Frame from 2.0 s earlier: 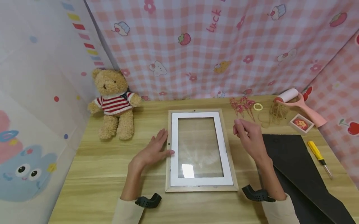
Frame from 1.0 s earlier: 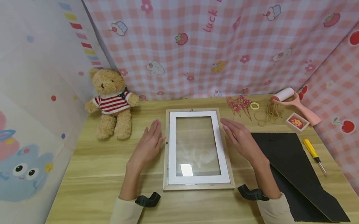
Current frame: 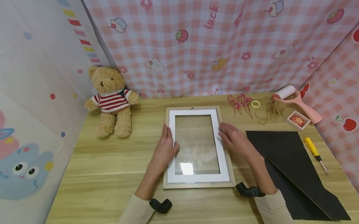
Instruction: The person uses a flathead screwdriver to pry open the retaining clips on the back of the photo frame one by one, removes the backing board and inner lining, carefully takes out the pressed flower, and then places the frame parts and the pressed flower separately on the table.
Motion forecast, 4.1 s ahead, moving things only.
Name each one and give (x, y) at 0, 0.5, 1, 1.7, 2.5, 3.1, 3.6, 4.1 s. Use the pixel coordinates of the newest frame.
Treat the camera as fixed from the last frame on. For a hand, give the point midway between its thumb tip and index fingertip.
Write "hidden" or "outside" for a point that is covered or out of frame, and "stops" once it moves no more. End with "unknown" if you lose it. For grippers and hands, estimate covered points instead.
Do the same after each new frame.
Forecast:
wooden photo frame: (199, 147) (192, 148) stops
white mat board: (198, 146) (191, 147) (190, 146) (198, 138) (247, 152) (262, 161) stops
clear plastic sheet: (198, 146) (191, 147) stops
left hand: (171, 134) (166, 134) (166, 134) (170, 126) (213, 138) (231, 148) (236, 153) (237, 155)
right hand: (216, 129) (210, 131) (212, 128) (220, 123) (266, 141) (279, 150) (278, 153) (278, 147)

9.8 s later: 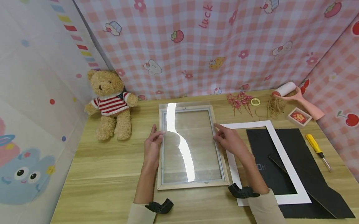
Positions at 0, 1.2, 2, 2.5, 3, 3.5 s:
clear plastic sheet: (189, 142) (187, 139) (131, 174) (111, 183) stops
left hand: (164, 132) (154, 127) (107, 162) (91, 172) (89, 170) (92, 170)
right hand: (211, 129) (209, 126) (159, 165) (140, 173) (135, 167) (135, 168)

